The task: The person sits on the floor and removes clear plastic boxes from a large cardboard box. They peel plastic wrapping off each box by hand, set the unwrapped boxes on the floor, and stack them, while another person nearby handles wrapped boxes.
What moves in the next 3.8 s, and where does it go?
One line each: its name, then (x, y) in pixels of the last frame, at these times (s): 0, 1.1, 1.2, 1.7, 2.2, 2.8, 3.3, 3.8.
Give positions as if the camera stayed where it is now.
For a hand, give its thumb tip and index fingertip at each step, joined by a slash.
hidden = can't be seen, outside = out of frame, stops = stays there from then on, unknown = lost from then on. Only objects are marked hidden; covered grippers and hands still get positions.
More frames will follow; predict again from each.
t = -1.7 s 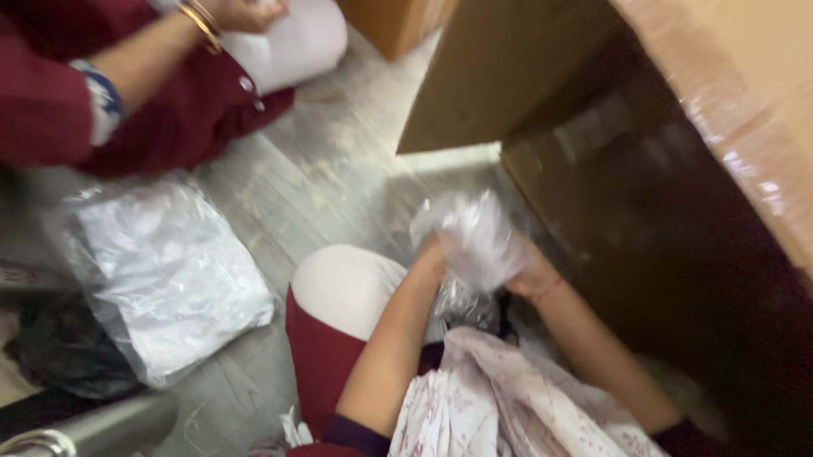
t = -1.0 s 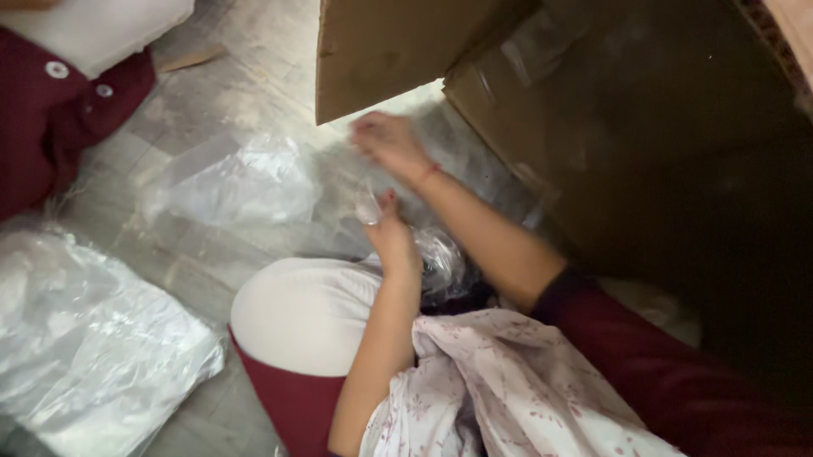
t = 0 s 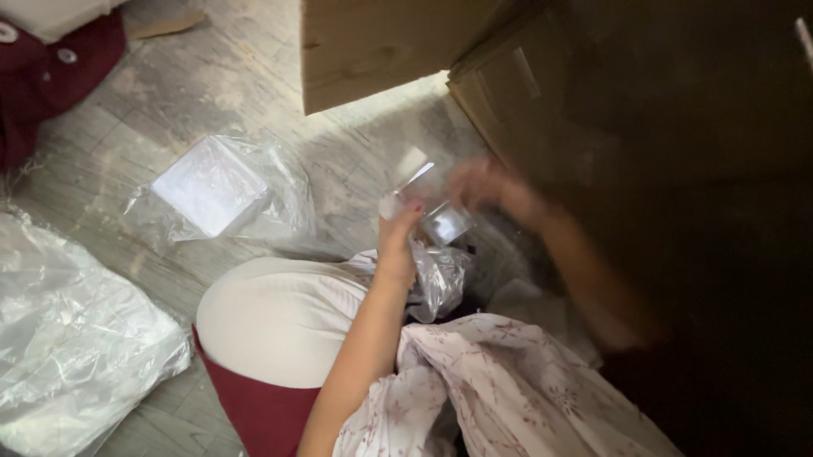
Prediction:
clear plastic box: (429, 203) (452, 236) (455, 238) (474, 298) (478, 280) (498, 316) (448, 289) hidden
clear plastic lid: hidden hidden hidden (556, 293) (599, 322) (501, 304) (450, 281) hidden
bunch of clear plastic bags: (434, 277) (432, 301) (432, 302) (438, 365) (434, 362) (435, 357) (414, 347) (398, 275)
left hand: (413, 204)/(420, 184) (412, 248)/(451, 193) (433, 244)/(450, 218) (434, 323)/(459, 233) (433, 316)/(462, 237) (463, 318)/(455, 239) (433, 282)/(441, 231) (370, 227)/(374, 205)
right hand: (482, 166)/(454, 179) (518, 199)/(559, 130) (503, 220)/(526, 152) (591, 337)/(543, 188) (655, 360)/(587, 204) (550, 361)/(507, 235) (477, 323)/(461, 198) (367, 187)/(379, 114)

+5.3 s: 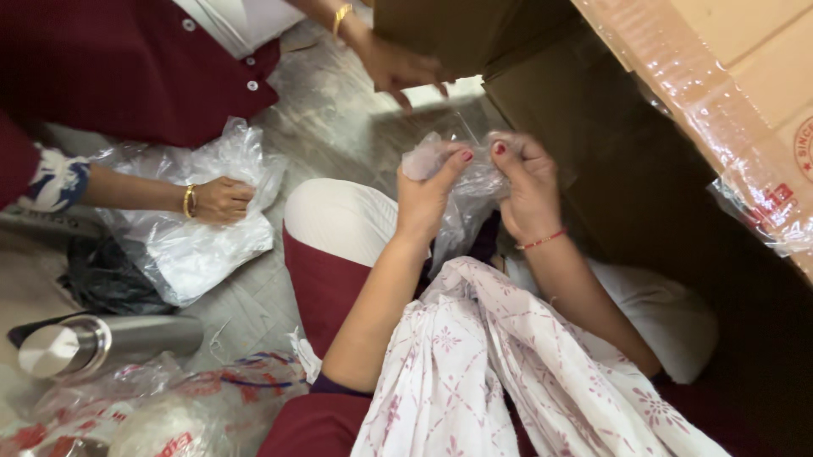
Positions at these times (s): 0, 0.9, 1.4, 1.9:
bunch of clear plastic bags: (464, 190) (459, 177) (474, 204) (472, 232)
single clear plastic bag: hidden hidden (547, 228) (420, 140)
left hand: (465, 155)/(464, 149) (421, 127)/(418, 128) (462, 142)/(466, 156) (432, 164)/(433, 163)
right hand: (502, 148)/(498, 144) (458, 91)/(457, 84) (529, 151)/(509, 156) (447, 113)/(430, 122)

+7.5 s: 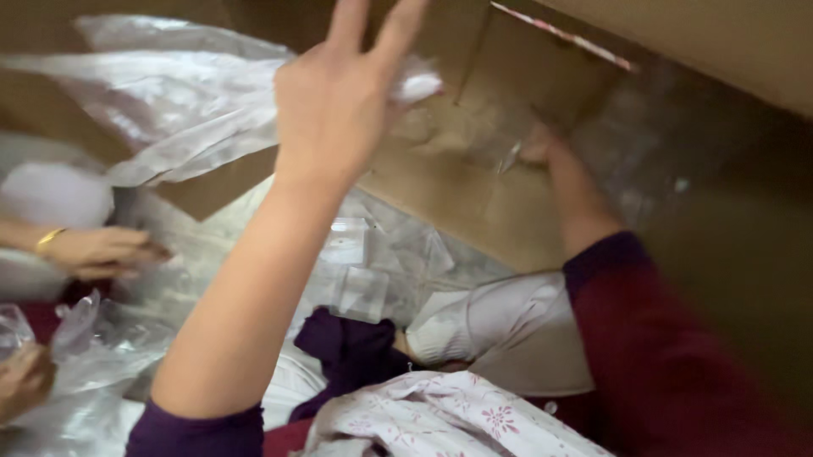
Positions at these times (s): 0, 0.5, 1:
bunch of clear plastic bags: (191, 102) (285, 142) (376, 181)
large cardboard box: (610, 127) (640, 172) (678, 230)
right hand: (498, 154)/(505, 111) (374, 196)/(377, 160) (641, 136)/(693, 120)

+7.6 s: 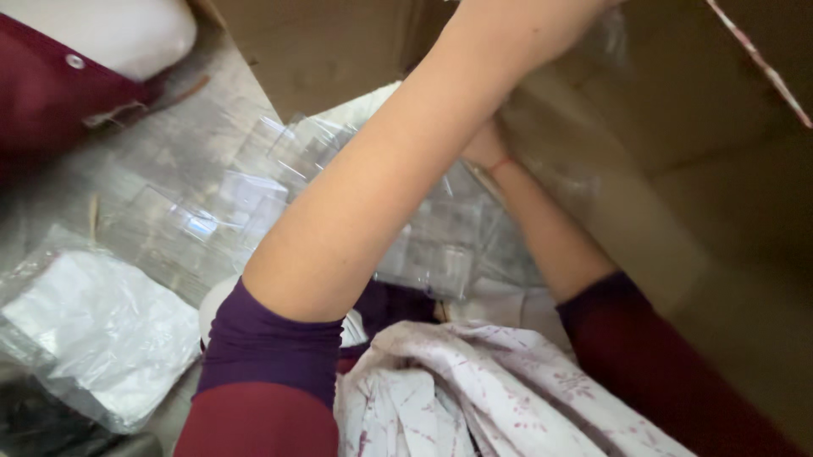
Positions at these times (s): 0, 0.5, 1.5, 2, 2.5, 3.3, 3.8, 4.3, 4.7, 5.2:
bunch of clear plastic bags: hidden (412, 103) (382, 150) (413, 81) (397, 97) (312, 269) (324, 295) (348, 283) (293, 264) (408, 285)
large cardboard box: hidden (694, 247) hidden hidden (680, 150) (703, 214) (630, 277) stops
clear plastic box: hidden hidden (484, 53) (513, 92) (487, 174) (446, 247) (460, 256) (522, 235) (439, 244) hidden
right hand: (430, 115)/(457, 67) (463, 186)/(466, 135) unknown

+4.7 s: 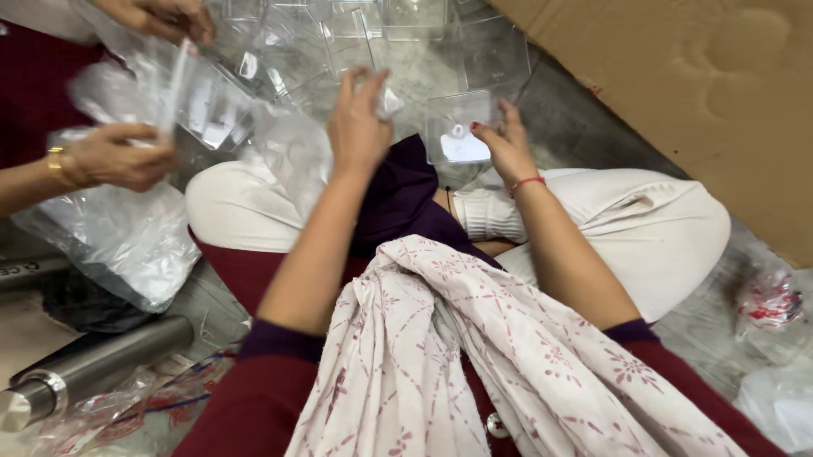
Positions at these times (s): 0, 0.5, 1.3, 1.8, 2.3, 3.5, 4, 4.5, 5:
bunch of clear plastic bags: (295, 150) (412, 160) (439, 169) (437, 190) (437, 205) (351, 215) (360, 181) (406, 175) (480, 166)
clear plastic box: (460, 127) hidden hidden (441, 132) (441, 132) (433, 223) (399, 92) (383, 94) (383, 94)
single clear plastic bag: hidden hidden hidden hidden (463, 180) (426, 215) (406, 91) (386, 96) (386, 96)
left hand: (387, 113)/(391, 73) (397, 117)/(435, 93) (431, 148)/(425, 136) (417, 159)/(422, 148) (401, 162)/(427, 168) (440, 162)/(444, 160) (336, 166)/(329, 140) (413, 165)/(412, 119) (475, 150)/(469, 132)
right hand: (468, 126)/(492, 92) (438, 148)/(440, 135) (487, 135)/(482, 128) (477, 158)/(471, 159) (504, 117)/(505, 153) (461, 169)/(434, 170) (458, 89)/(453, 85) (478, 151)/(475, 130) (518, 151)/(515, 144)

